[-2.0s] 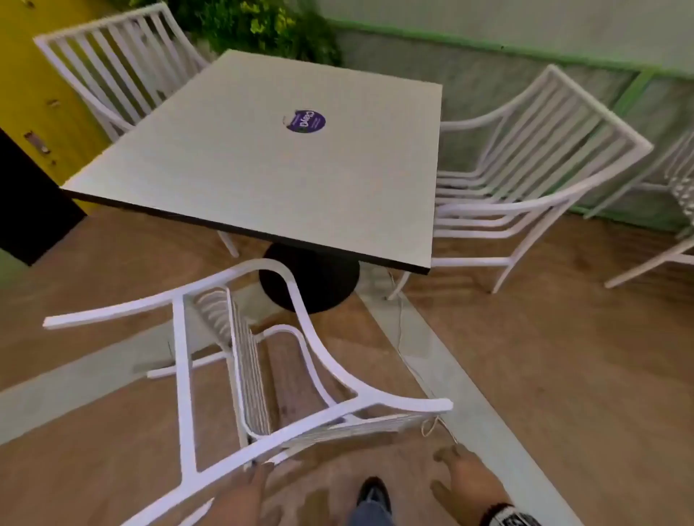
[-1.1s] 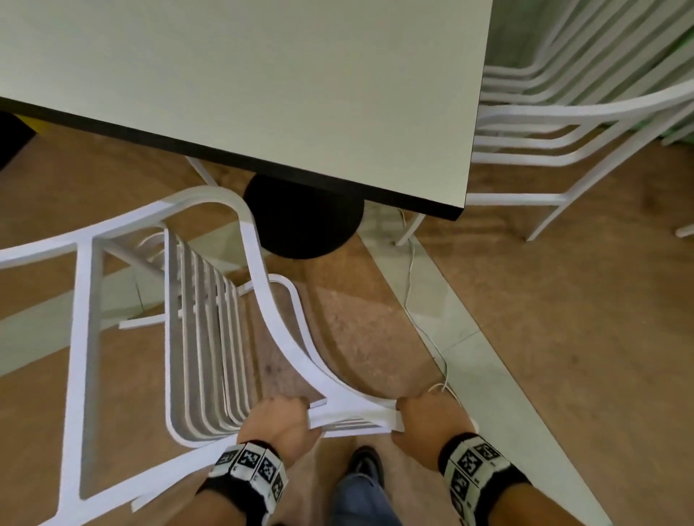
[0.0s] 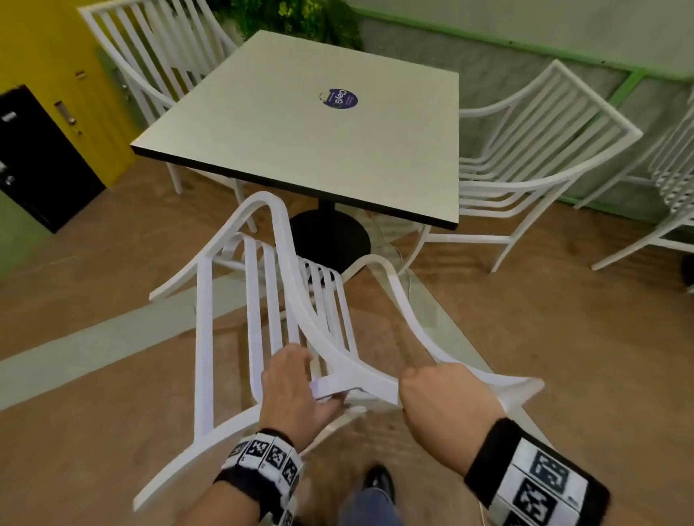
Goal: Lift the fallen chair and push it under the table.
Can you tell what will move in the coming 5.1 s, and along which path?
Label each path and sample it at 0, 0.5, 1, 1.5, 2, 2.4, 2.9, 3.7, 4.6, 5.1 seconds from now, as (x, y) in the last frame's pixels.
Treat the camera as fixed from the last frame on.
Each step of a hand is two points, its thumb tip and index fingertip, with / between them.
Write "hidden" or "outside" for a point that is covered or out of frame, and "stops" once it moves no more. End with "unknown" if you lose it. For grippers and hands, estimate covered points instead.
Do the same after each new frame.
white slatted armchair: (309, 363) (305, 362) (305, 362) (310, 371) (297, 378) (279, 378) (279, 383) (228, 372) (257, 325) (286, 274)
left hand: (349, 395)/(319, 367) (336, 383)/(324, 386) (307, 365)/(288, 383) (236, 387)/(233, 390) (193, 392)/(209, 347) (252, 454)/(251, 435) (222, 455)/(226, 447) (99, 430)/(105, 423) (114, 323)/(97, 325) (184, 246)/(176, 245)
right hand: (425, 394)/(422, 413) (375, 449)/(395, 415) (423, 423)/(418, 419) (334, 441)/(335, 433) (375, 435)/(383, 428) (312, 440)/(319, 436) (288, 437)/(293, 432) (150, 446)/(176, 431) (262, 361)/(257, 367) (307, 277)/(306, 279)

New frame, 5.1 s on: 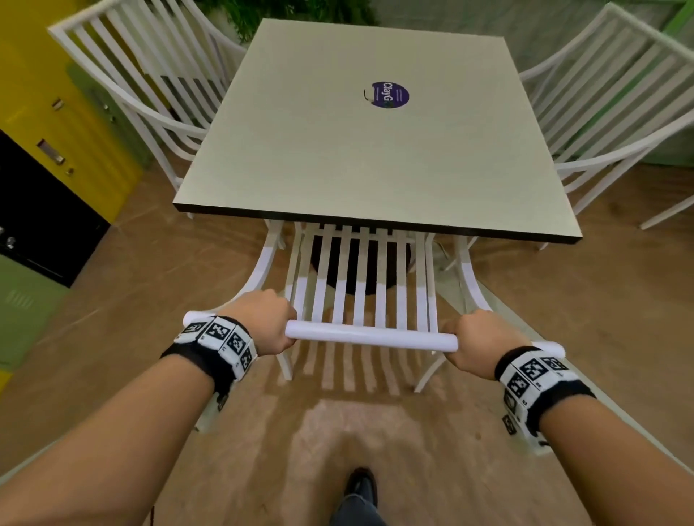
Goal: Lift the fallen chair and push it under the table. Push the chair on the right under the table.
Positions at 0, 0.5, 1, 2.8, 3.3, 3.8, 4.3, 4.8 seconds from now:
white slatted armchair: (360, 309) (363, 314) (365, 315) (495, 221) stops
white slatted armchair: (580, 136) (580, 136) (580, 136) (580, 136) (580, 136) (580, 136) (572, 130) (558, 133)
left hand: (290, 334)/(283, 336) (303, 342)/(294, 342) (308, 343)/(299, 344) unknown
right hand: (450, 349)/(456, 356) (462, 349)/(473, 354) (469, 349)/(480, 353) unknown

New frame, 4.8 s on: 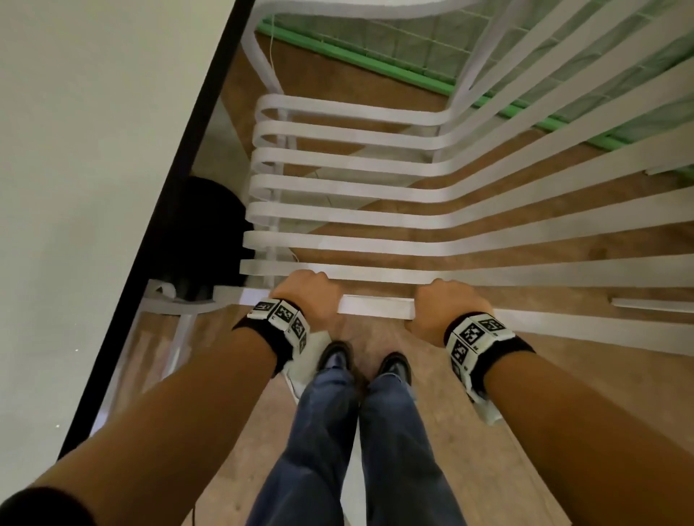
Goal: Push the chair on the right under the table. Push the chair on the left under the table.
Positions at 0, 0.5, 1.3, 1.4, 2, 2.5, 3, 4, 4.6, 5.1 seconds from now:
white slatted armchair: (428, 195) (430, 198) (479, 209) (474, 213) (431, 232) (426, 227) (425, 229) (419, 306) (419, 306) hidden
left hand: (339, 307)/(327, 299) (309, 293)/(305, 276) (467, 341)/(442, 309) (452, 344)/(430, 312) (419, 366)/(401, 330) (415, 356)/(399, 324) (408, 363)/(396, 331) unknown
right hand: (409, 317)/(425, 309) (368, 302)/(390, 277) outside (670, 296)/(691, 270) (617, 346)/(643, 325) (617, 324)/(640, 301) (607, 342)/(627, 331) unknown

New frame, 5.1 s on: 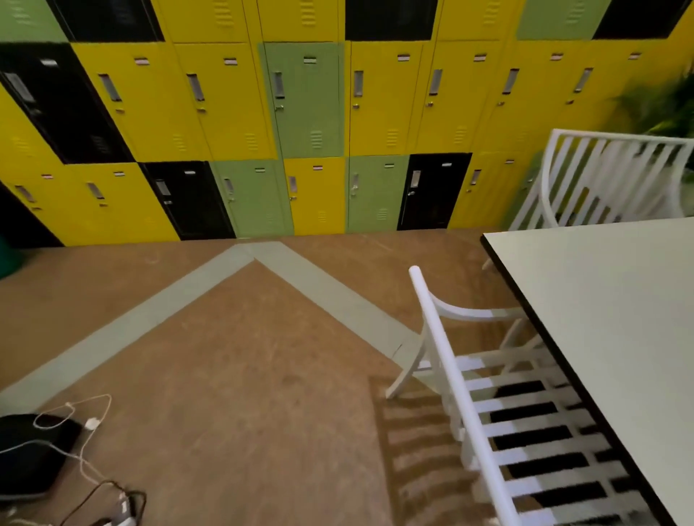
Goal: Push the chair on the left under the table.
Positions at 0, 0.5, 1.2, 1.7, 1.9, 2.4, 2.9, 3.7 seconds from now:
white slatted armchair: (607, 195) (607, 195) (607, 195) (607, 195) (607, 195) (584, 201) (580, 201) (579, 189)

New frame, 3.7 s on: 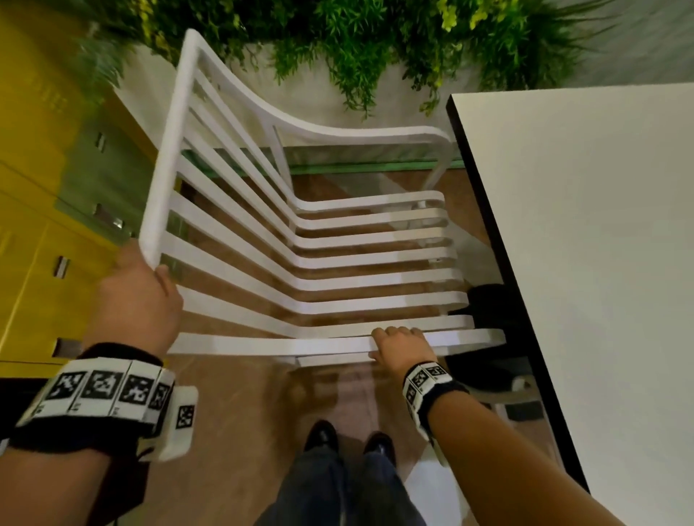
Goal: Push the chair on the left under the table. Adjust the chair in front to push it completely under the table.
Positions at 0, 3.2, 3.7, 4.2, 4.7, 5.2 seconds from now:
white slatted armchair: (507, 412) (507, 412) (507, 412) (507, 412) outside outside
white slatted armchair: (304, 260) (365, 330) stops

